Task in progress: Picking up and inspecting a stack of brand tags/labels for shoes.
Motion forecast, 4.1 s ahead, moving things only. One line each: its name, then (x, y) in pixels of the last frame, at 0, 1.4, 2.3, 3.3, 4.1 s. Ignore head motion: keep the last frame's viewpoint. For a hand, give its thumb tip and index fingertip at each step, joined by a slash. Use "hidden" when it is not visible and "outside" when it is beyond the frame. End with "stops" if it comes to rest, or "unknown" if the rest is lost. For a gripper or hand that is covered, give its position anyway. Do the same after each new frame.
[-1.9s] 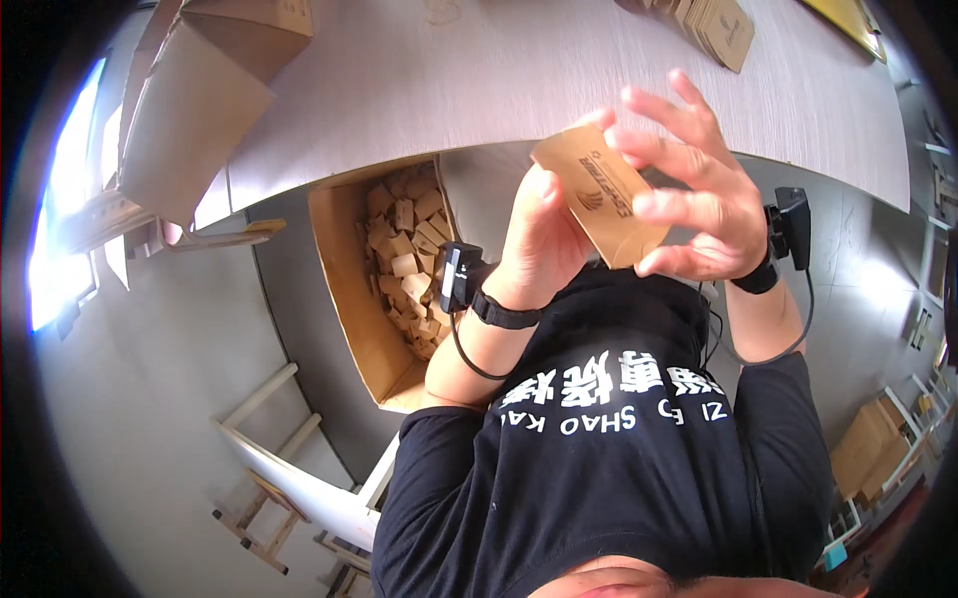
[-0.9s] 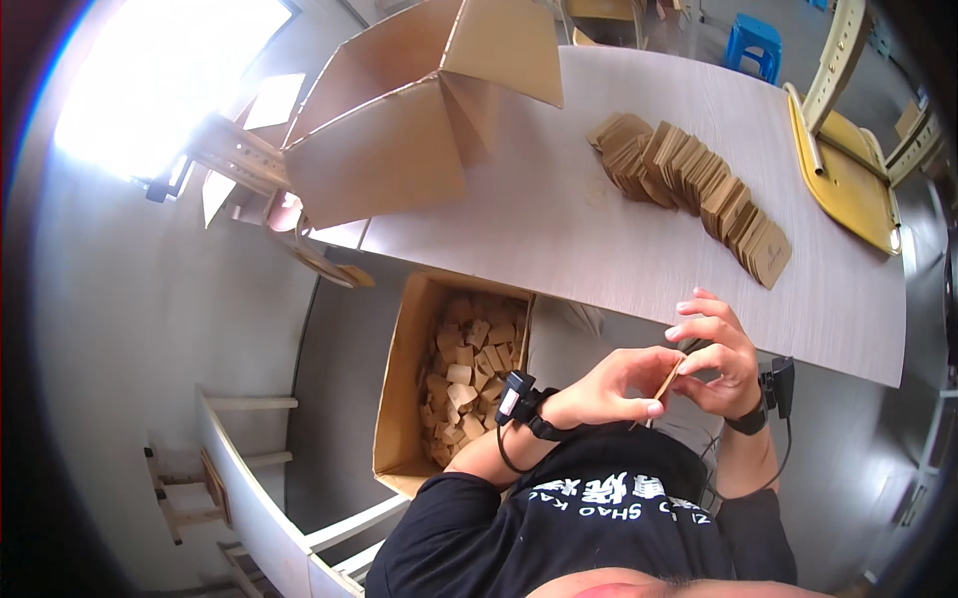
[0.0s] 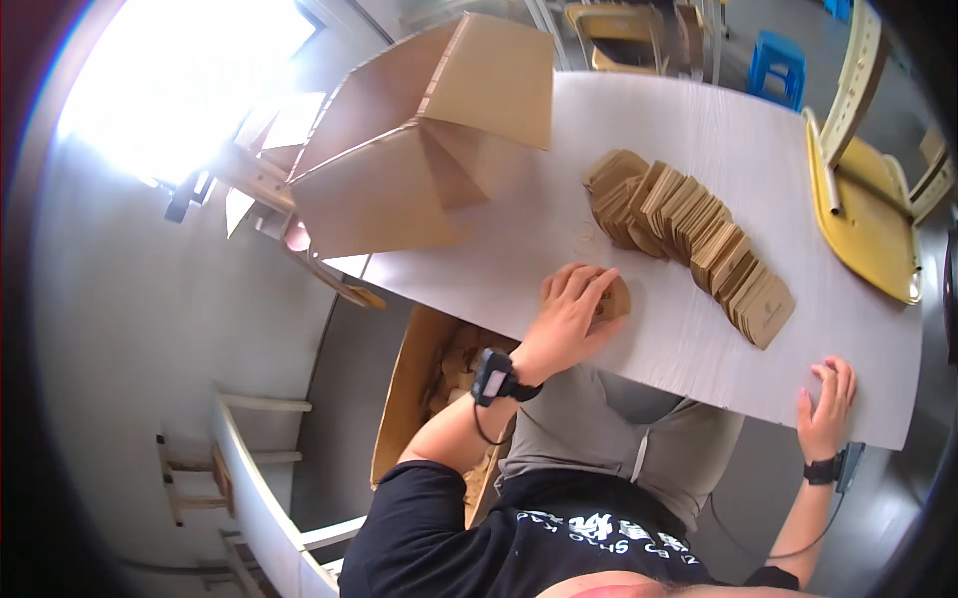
small printed kraft pillow box: (611, 299) (628, 335) stops
right hand: (807, 398)/(817, 379) outside unknown

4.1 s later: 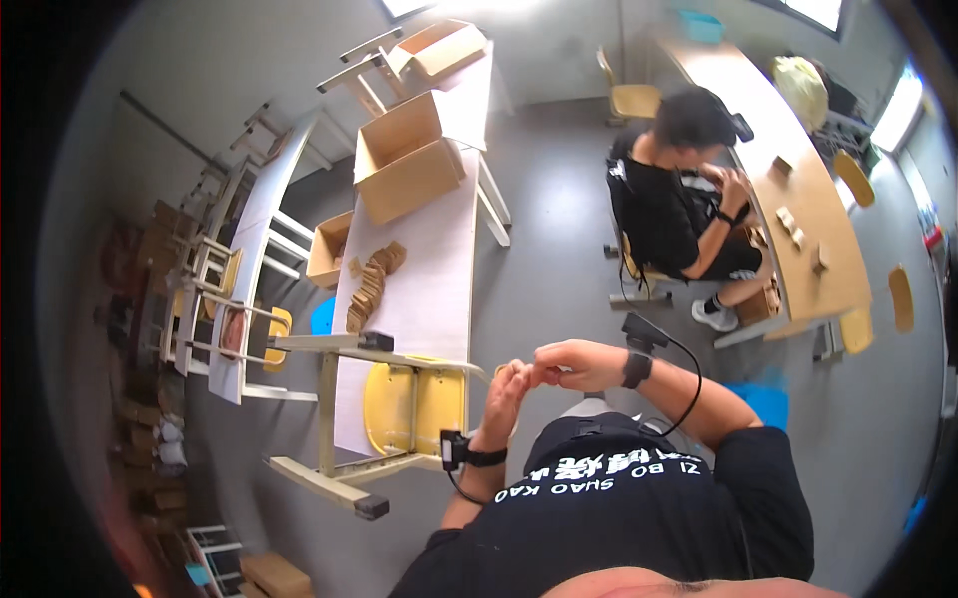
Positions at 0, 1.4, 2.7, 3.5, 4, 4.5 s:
turquoise plastic bin: (699, 25) (699, 25) (699, 25) (659, 39) (631, 31) (609, 1)
left hand: (513, 374)/(528, 381) (502, 72)/(508, 77) (572, 10)/(578, 19) (610, 19)/(617, 25) (615, 20)/(627, 28) outside/(625, 8)
right hand: (552, 380)/(539, 383) (571, 67)/(561, 63) (701, 19)/(710, 37) (666, 55)/(667, 59) (617, 36)/(616, 45) (570, 8)/(573, 18)

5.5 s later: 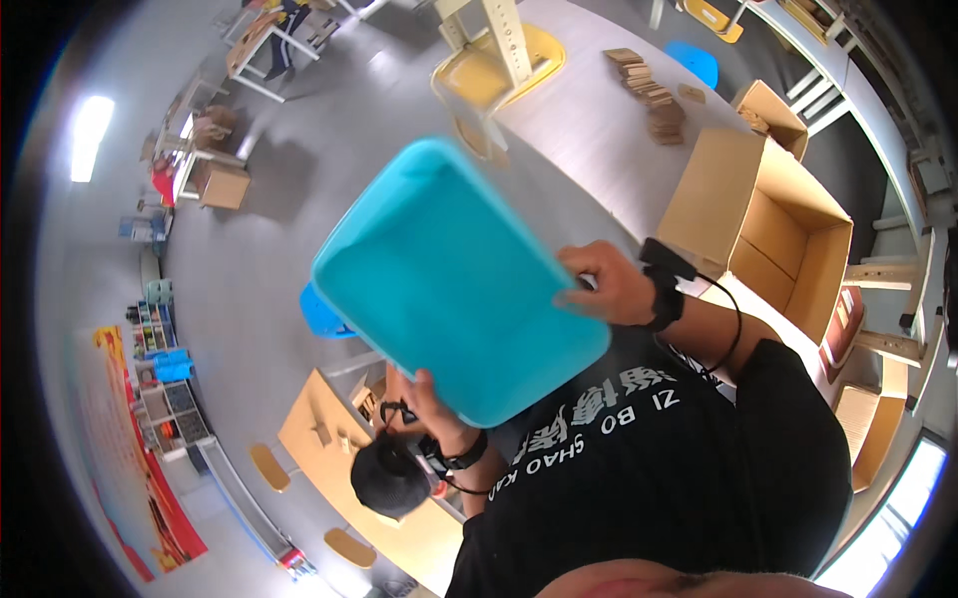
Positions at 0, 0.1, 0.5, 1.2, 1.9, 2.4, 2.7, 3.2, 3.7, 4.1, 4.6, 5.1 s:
turquoise plastic bin: (458, 281) (431, 272) (356, 238) (293, 106) (315, 10) outside outside outside (553, 18) (562, 48) (559, 22) (549, 43)
left hand: (415, 375)/(414, 338) (382, 364)/(394, 326) (307, 315)/(324, 289) (253, 142)/(268, 138) (283, 25)/(305, 22) outside outside outside outside outside outside outside
right hand: (555, 301)/(569, 298) (523, 291)/(542, 283) (411, 235)/(435, 233) (312, 91)/(321, 101) (315, 15)/(319, 21) outside outside outside (519, 7)/(513, 14) (551, 22)/(551, 31) outside/(555, 5) (539, 15)/(539, 18)

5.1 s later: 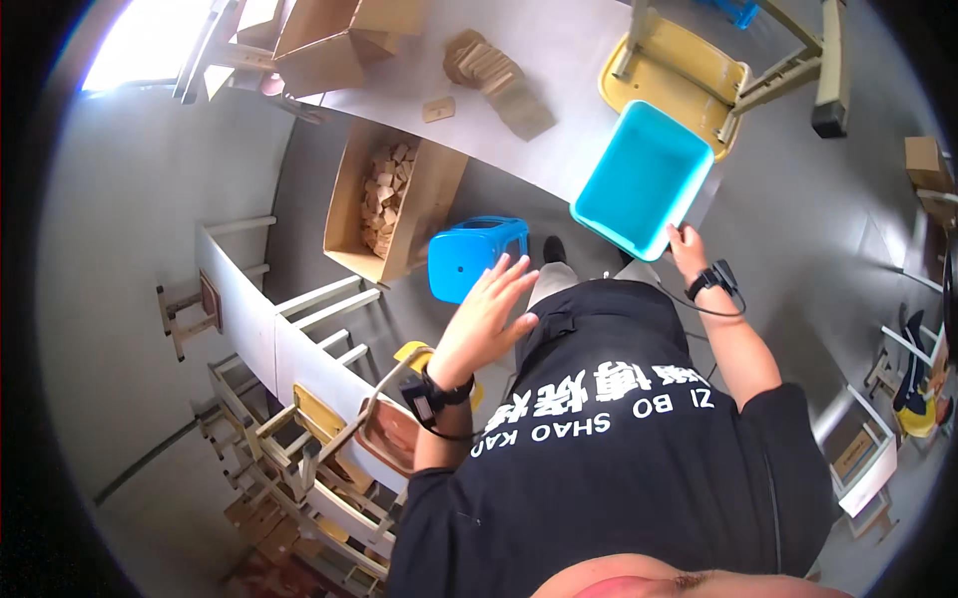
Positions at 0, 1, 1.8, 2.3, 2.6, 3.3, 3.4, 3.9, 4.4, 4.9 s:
small printed kraft pillow box: (439, 109) (439, 109) (439, 109) (443, 101) (441, 109) (477, 254) (489, 275) (546, 273) (542, 255) (537, 252)
turquoise plastic bin: (642, 179) (621, 173) (631, 210) (655, 228) stops
blue plastic stool: (473, 257) (473, 257) (473, 257) hidden hidden hidden hidden hidden (521, 254) (522, 251)
left hand: (533, 318)/(536, 273) (442, 146)/(438, 142) (443, 139)/(438, 112) (445, 137)/(437, 110) (445, 148)/(434, 114) (479, 266)/(505, 237) (492, 287)/(517, 268) (541, 252)/(540, 248) (525, 261)/(523, 256) (547, 241)/(547, 237)
right hand: (666, 224)/(666, 233) (639, 217)/(645, 233) (640, 281)/(630, 280) (520, 273)/(524, 259) (519, 278)/(526, 265) (515, 277)/(530, 255) (499, 281)/(510, 261) (571, 268)/(569, 266) (553, 251)/(552, 250) (560, 241)/(566, 233)

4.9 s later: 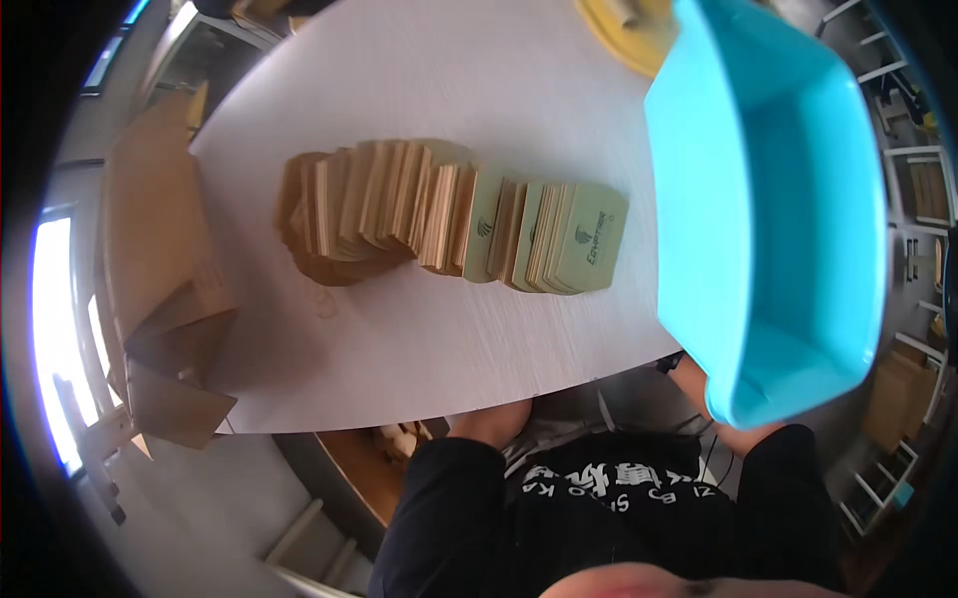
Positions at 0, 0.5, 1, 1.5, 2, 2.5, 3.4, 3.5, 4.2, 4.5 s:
small printed kraft pillow box: (608, 397) (604, 420) (615, 469) (622, 475) (614, 486) (585, 499) (557, 492) (560, 486) (532, 453) (553, 405)
left hand: (577, 323)/(572, 316) (569, 392)/(595, 357) (629, 482)/(642, 414) (635, 481)/(635, 415) (625, 490)/(626, 433) (596, 473)/(589, 457) (581, 461)/(557, 402) (581, 457)/(554, 396) (560, 390)/(508, 372) (519, 347)/(520, 338)
right hand: (608, 327)/(603, 308) (622, 383)/(619, 373) (637, 454)/(645, 437) (645, 441)/(668, 447) (646, 461)/(659, 446) (654, 501)/(592, 450) (572, 468)/(517, 408) (569, 461)/(517, 400) (547, 427)/(543, 409) (552, 354)/(537, 357)

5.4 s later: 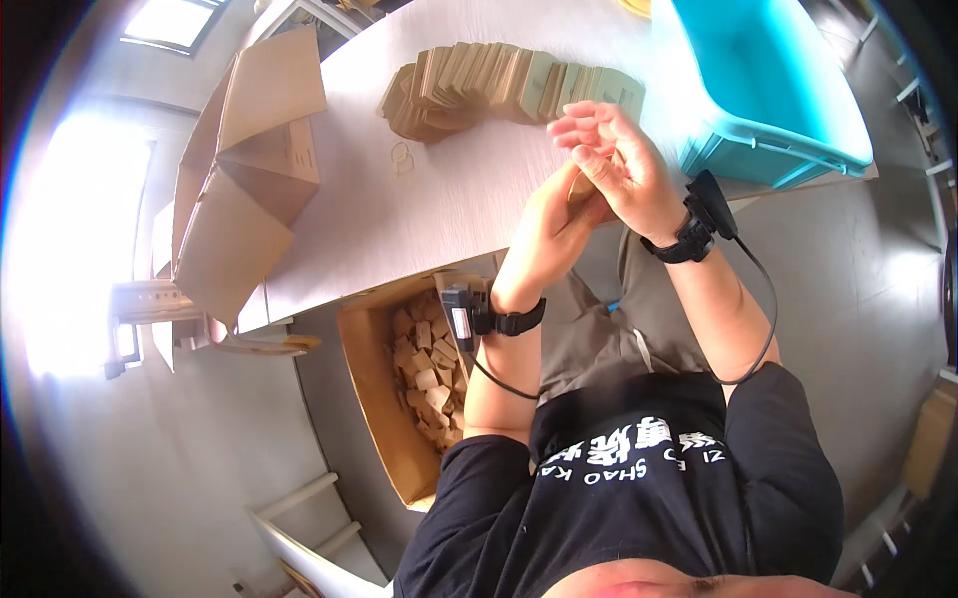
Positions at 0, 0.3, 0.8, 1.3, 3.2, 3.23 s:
small printed kraft pillow box: (584, 185) (588, 195) (568, 202) (620, 217) (757, 101) (757, 101)
small printed kraft pillow box: (620, 94) (620, 94) (620, 94) (620, 94) (614, 259) (611, 276)
left hand: (599, 198)/(604, 152) (602, 196)/(611, 163) (591, 203)/(592, 167) (652, 227)/(559, 135) (618, 300)/(610, 212) (627, 320)/(619, 227)
right hand: (575, 150)/(565, 116) (563, 211)/(568, 197) (568, 212)/(569, 204) (586, 266)/(612, 164) (667, 267)/(667, 245) (659, 272)/(659, 250)

